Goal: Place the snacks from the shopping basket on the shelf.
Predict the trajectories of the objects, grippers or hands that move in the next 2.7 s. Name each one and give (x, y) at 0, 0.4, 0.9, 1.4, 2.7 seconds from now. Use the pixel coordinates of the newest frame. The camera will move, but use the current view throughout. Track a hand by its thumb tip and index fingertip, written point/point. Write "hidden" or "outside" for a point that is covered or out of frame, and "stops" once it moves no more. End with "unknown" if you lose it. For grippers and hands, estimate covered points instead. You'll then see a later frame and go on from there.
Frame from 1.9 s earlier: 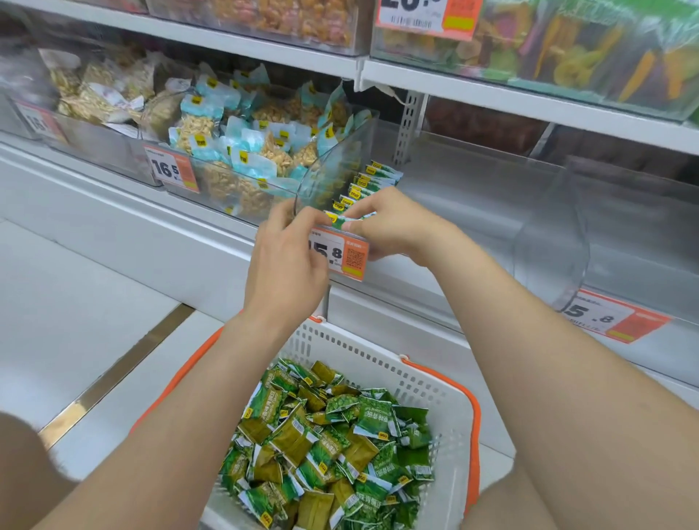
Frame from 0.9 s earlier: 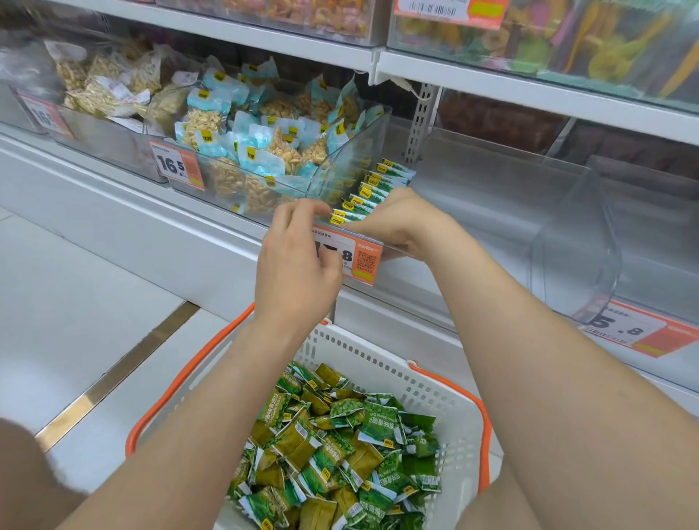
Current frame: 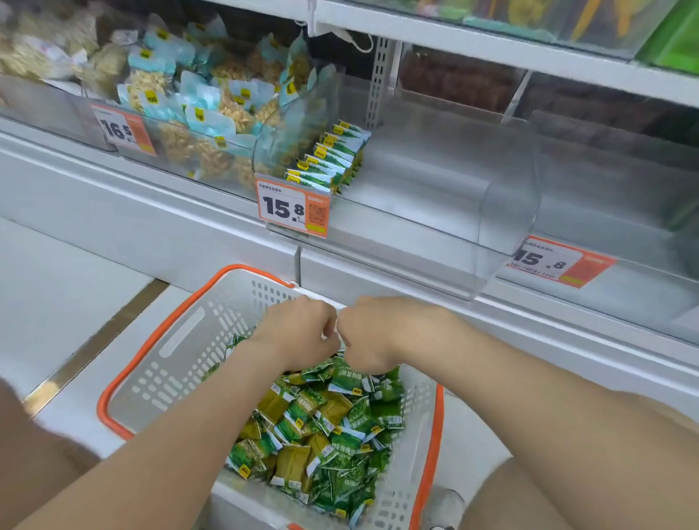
green snack packet: hidden hidden hidden (354, 380) (388, 169)
left hand: (336, 335)/(323, 336) (311, 419)/(338, 418) (307, 431)/(340, 417) (339, 395)/(339, 369) (352, 179)/(338, 195)
right hand: (359, 342)/(367, 349) (385, 386)/(393, 394) (383, 369)/(388, 374) (400, 336)/(400, 342) (393, 173)/(404, 168)

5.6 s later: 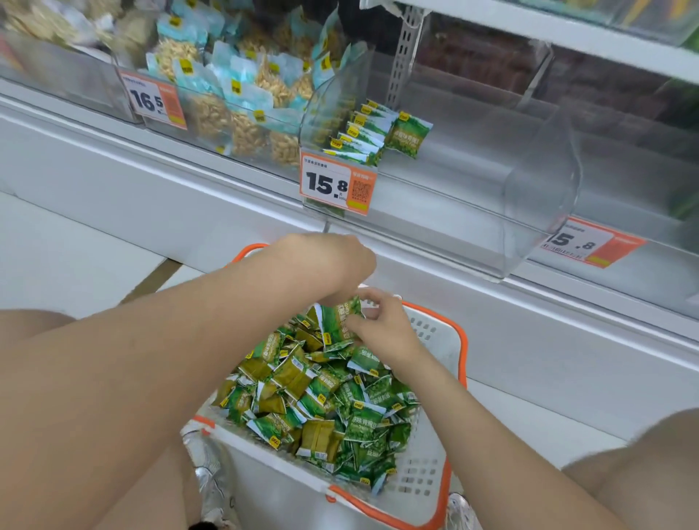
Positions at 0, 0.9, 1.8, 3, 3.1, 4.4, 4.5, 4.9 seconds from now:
green snack packet: (339, 319) (431, 161) (403, 134) stops
green snack packet: hidden hidden hidden hidden hidden hidden (344, 288) (378, 204)
left hand: (332, 281)/(352, 273) (367, 134)/(378, 144) (400, 162)/(361, 179) (346, 264)/(333, 256) (331, 300)/(332, 281) unknown
right hand: (348, 320)/(341, 299) (434, 164)/(436, 146) (421, 140)/(429, 125) (390, 193)/(374, 198) (368, 241)/(355, 250) (332, 302)/(327, 296) (353, 285)/(337, 280) (407, 180)/(378, 198)

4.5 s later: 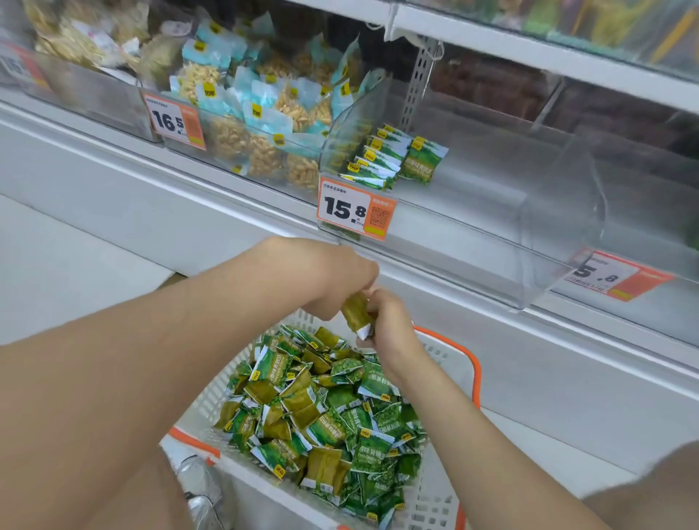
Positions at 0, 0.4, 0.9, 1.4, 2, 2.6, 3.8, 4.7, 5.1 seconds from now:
green snack packet: (358, 314) (402, 232) (426, 160) (432, 166) (418, 167) (419, 165) (426, 162) stops
left hand: (333, 310)/(360, 290) (403, 243)/(389, 226) (395, 162)/(396, 141) (390, 171)/(383, 182) (402, 184)/(382, 191) (405, 173)/(385, 174) (322, 404)/(321, 413) (306, 384)/(332, 381) (339, 398)/(344, 390)
right hand: (367, 310)/(351, 305) (431, 211)/(400, 227) (440, 167)/(425, 152) (439, 167)/(447, 159) (433, 168)/(445, 147) (443, 180)/(427, 168) (407, 412)/(411, 415) (406, 389)/(403, 391) (403, 397)/(404, 395)

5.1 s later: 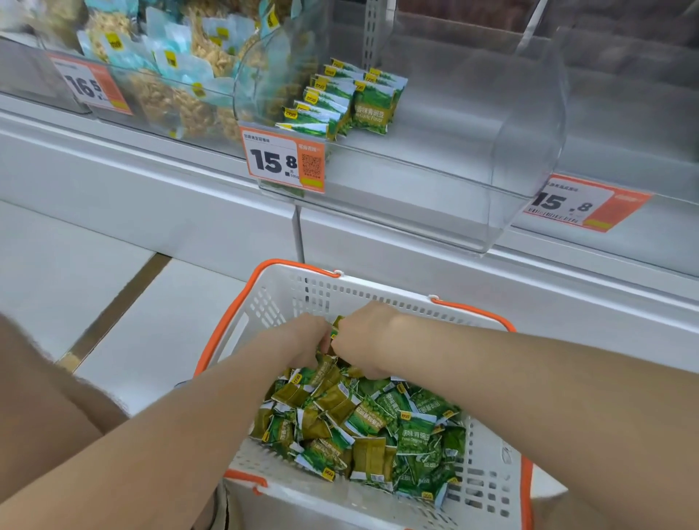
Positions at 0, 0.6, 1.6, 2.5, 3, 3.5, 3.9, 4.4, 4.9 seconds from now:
green snack packet: (333, 333) (335, 234) (370, 116) (368, 105) (372, 112) stops
green snack packet: hidden hidden hidden hidden hidden hidden hidden (369, 280) (367, 205)
left hand: (312, 361)/(317, 353) (367, 210)/(356, 211) (322, 118)/(330, 143) (338, 98)/(330, 108) (332, 207)/(330, 211) (314, 366)/(318, 376) (320, 385)/(333, 379) (353, 278)/(359, 282) (344, 206)/(355, 205)
right hand: (367, 355)/(367, 354) (334, 256)/(335, 262) (392, 121)/(397, 109) (398, 119)/(384, 118) (369, 276)/(378, 292) (370, 338)/(363, 339) (373, 327)/(369, 328) (384, 290)/(383, 271) (360, 209)/(362, 186)

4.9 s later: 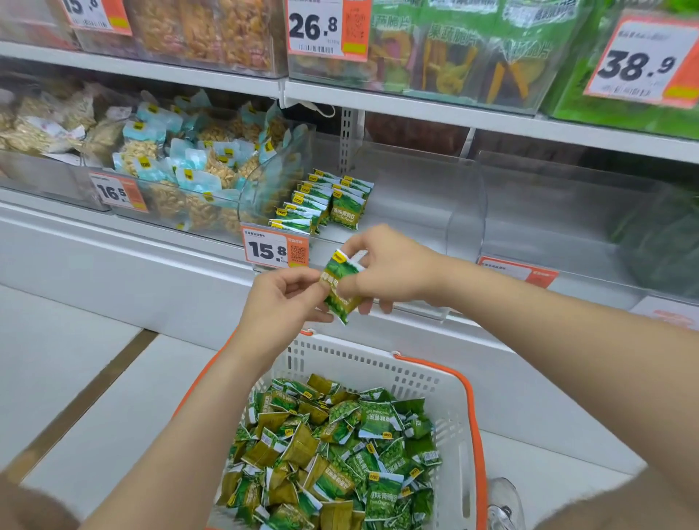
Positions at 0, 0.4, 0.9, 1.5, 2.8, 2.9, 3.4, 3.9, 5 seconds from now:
green snack packet: (342, 285) (341, 207) (338, 215) (336, 213) (342, 216) (342, 216) (342, 216) (342, 216) hidden
green snack packet: hidden hidden hidden hidden hidden (305, 470) (327, 368) (317, 318) (336, 218)
left hand: (324, 286)/(333, 285) (310, 247)/(319, 240) (308, 226)/(296, 251) (308, 224)/(304, 249) outside/(312, 499) (304, 494)/(319, 478) (325, 347)/(333, 351) (321, 301)/(320, 291) (282, 260)/(296, 249)
right hand: (336, 289)/(337, 271) (344, 205)/(346, 189) (347, 222)/(352, 207) (361, 216)/(354, 217) (358, 454)/(358, 465) (355, 446)/(349, 453) (324, 362)/(330, 356) (308, 348)/(317, 321) (354, 223)/(364, 204)

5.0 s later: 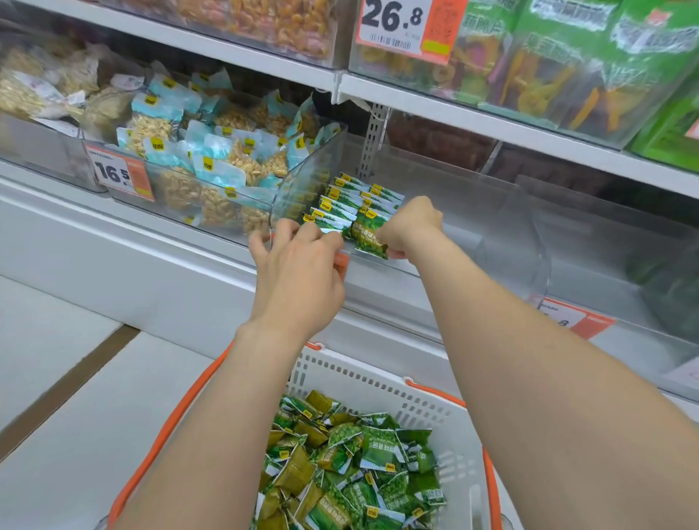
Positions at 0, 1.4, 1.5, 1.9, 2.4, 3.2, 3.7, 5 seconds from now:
green snack packet: hidden hidden hidden hidden hidden (340, 350) (404, 209) (365, 236)
left hand: (316, 276)/(332, 264) (300, 373)/(299, 388) (292, 403)/(293, 416) (289, 471)/(304, 434) (290, 463)/(294, 471) (331, 313)/(333, 334) (337, 275)/(350, 240) (341, 286)/(345, 241)
right hand: (387, 238)/(401, 219) (327, 357)/(314, 356) (332, 391)/(319, 388) (361, 431)/(349, 435) (369, 424)/(350, 425) (332, 353)/(335, 342) (392, 215)/(406, 209) (391, 225)/(380, 226)

